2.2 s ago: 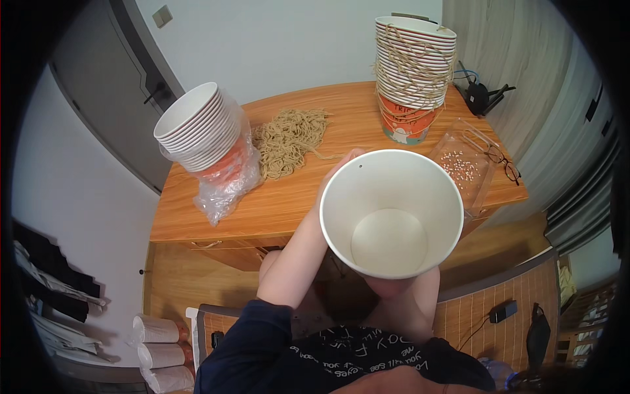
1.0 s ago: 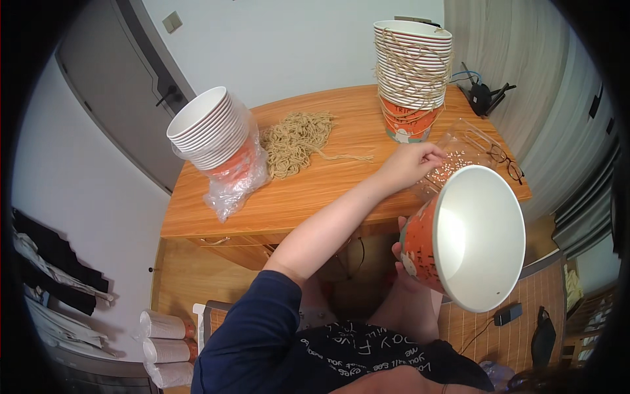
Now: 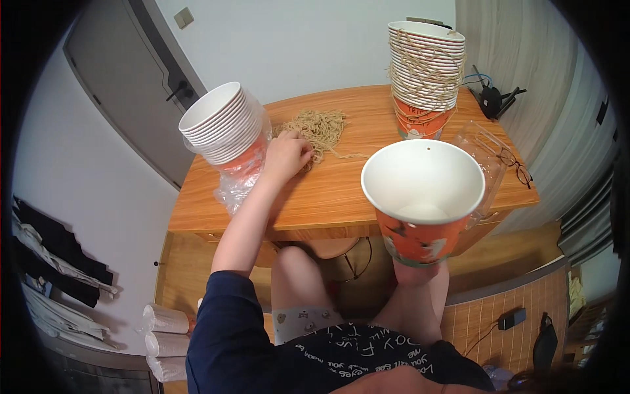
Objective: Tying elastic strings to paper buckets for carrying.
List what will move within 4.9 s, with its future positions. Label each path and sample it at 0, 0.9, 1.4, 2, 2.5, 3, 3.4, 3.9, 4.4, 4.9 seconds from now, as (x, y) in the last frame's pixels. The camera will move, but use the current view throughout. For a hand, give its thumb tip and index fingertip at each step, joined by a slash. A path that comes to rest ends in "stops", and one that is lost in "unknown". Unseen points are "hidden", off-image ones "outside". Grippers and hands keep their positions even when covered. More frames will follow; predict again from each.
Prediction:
orange paper bucket with white inside: (422, 200) (377, 191) (368, 180) stops
length of tan string: hidden (267, 332) (317, 222) (319, 246) (322, 269) (350, 250) (355, 249) (348, 239) (331, 225) (344, 214)
left hand: (311, 156)/(304, 154) (228, 316)/(235, 317) (302, 211)/(310, 216) (266, 239)/(272, 251) (306, 261)/(300, 206) (343, 251)/(346, 262) (342, 249)/(344, 260) (346, 245)/(348, 244) (337, 237)/(331, 235) (341, 224)/(332, 228)
right hand: (444, 270)/(428, 215) (366, 248)/(419, 209) (377, 250)/(427, 228) (346, 262)/(336, 260) (333, 275)/(330, 263) (342, 273)/(347, 246) (359, 256)/(366, 239) (347, 234)/(349, 222) (326, 219)/(325, 195) (351, 203)/(348, 174)

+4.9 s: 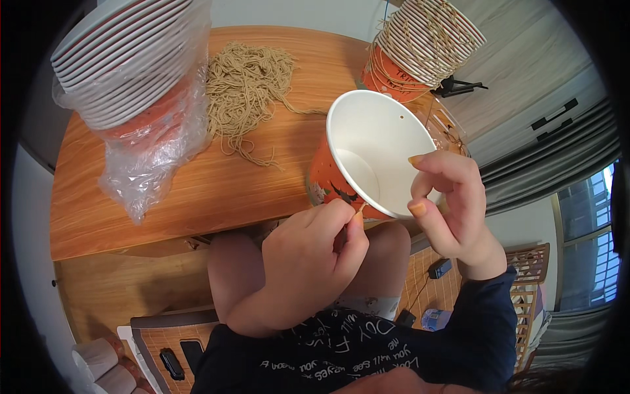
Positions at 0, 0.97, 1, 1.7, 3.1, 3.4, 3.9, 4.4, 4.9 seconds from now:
left hand: (356, 222)/(345, 230) (354, 226)/(345, 222) (352, 228)/(345, 223) (359, 215)/(368, 214) (355, 213)/(364, 203) (360, 217)/(371, 207) (354, 212)/(356, 200) (352, 210)/(350, 203) (354, 214)/(350, 205)
right hand: (403, 203)/(412, 162) (401, 203)/(422, 175) (401, 213)/(431, 191) (348, 234)/(377, 227) (353, 226)/(382, 242) (361, 223)/(388, 237) (373, 214)/(401, 231) (362, 205)/(391, 222) (362, 207)/(392, 212)

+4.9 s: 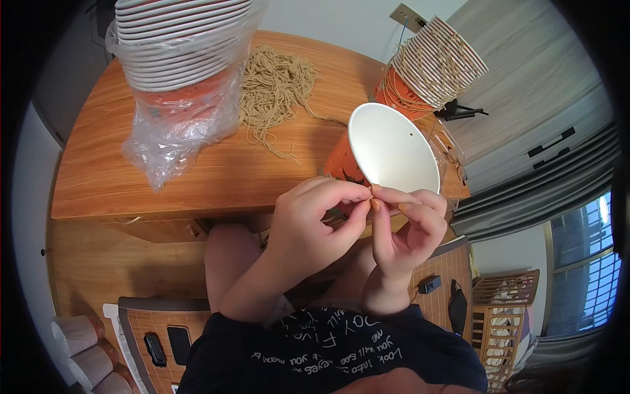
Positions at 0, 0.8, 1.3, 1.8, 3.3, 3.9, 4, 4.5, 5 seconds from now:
length of tan string: (372, 193) (375, 193) (372, 196) (373, 196) (386, 208) (387, 204) (385, 204) (382, 200) (375, 209)
left hand: (363, 203)/(361, 194) (364, 203)/(365, 192) (364, 205)/(361, 197) (362, 204)/(361, 195) (376, 207)/(379, 209) (378, 209)/(380, 205) (374, 212)/(376, 208) (373, 204)/(376, 206) (365, 214)/(371, 212)
right hand: (369, 200)/(396, 202) (375, 196)/(424, 219) (379, 199)/(418, 221) (378, 199)/(415, 219) (383, 216)/(410, 236) (378, 216)/(404, 218) (379, 217)/(404, 218) (373, 220)/(406, 223) (369, 226)/(401, 221)

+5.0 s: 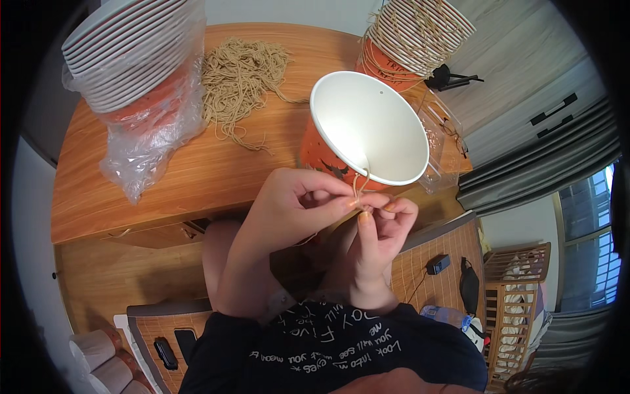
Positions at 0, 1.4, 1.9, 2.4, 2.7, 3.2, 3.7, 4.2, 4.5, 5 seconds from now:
orange paper bucket with white inside: (365, 133) (366, 134) (359, 223) (380, 177) (365, 147) (348, 140) stops
length of tan string: (357, 195) (425, 219) (382, 216) (415, 177) (389, 167) (385, 179) (393, 175) (404, 165) (401, 161) (397, 155)
left hand: (345, 201)/(351, 198) (374, 200)/(300, 107) (302, 288)/(337, 150) (288, 142)/(284, 111) (337, 226)/(338, 237) (355, 252)/(377, 215) (366, 231)/(365, 243) (375, 243)/(368, 248) (390, 249)/(380, 254) (380, 247)/(366, 249)
right hand: (353, 214)/(390, 205) (452, 247)/(472, 241) (421, 216)/(440, 217) (415, 238)/(441, 247) (372, 209)/(392, 206) (433, 280)/(420, 260) (401, 238)/(398, 228) (391, 245)/(424, 202) (386, 240)/(415, 208) (385, 242)/(404, 230)

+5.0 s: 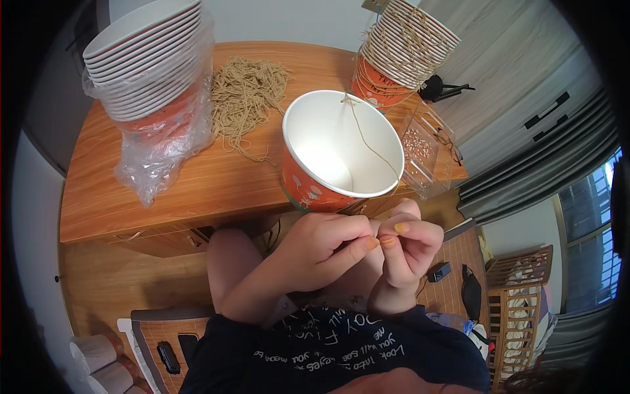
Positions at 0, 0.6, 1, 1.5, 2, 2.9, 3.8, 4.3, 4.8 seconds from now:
length of tan string: (384, 161) (378, 156) (378, 156) (379, 156) (368, 153) (378, 155) (380, 158) (385, 158) (385, 158)
left hand: (372, 245)/(359, 248) (350, 213)/(340, 221) (354, 216)/(344, 226) (351, 210)/(346, 209) (348, 207)/(341, 209) (342, 199)/(351, 201) (339, 209)/(345, 196) (340, 200)/(347, 191) (341, 200)/(344, 194)
right hand: (376, 240)/(392, 227) (373, 209)/(392, 192) (378, 200)/(386, 188) (383, 200)/(390, 187) (361, 195)/(355, 174) (367, 221)/(394, 216) (346, 230)/(368, 226) (331, 225)/(350, 222) (350, 213)/(374, 219)

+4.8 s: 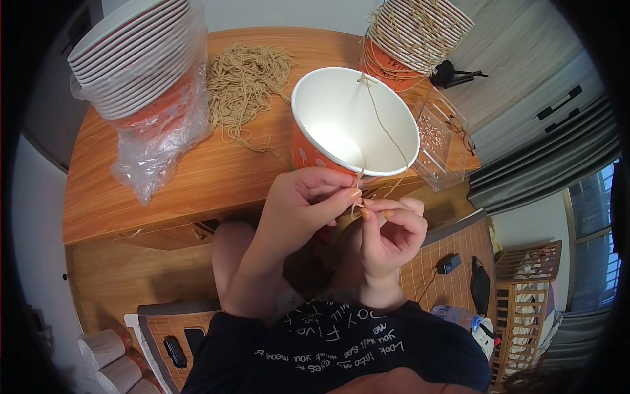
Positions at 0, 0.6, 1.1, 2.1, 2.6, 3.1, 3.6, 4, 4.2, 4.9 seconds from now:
length of tan string: (397, 148) (393, 145) (390, 143) (383, 139) (382, 140) (383, 139) stops
left hand: (349, 193)/(352, 186) (348, 202)/(349, 193) (339, 196)/(337, 183) (336, 200)/(331, 186) (333, 194)/(329, 182) (336, 194)/(329, 188) (329, 191)/(332, 183) (341, 198)/(336, 188) (336, 195)/(336, 186) (339, 192)/(334, 190)
right hand: (358, 208)/(384, 215) (350, 208)/(378, 215) (349, 191)/(385, 199) (354, 188)/(369, 188) (349, 184)/(393, 198) (351, 184)/(396, 201) (350, 184)/(399, 200) (353, 186)/(403, 203) (353, 189)/(398, 204) (365, 191)/(408, 203)

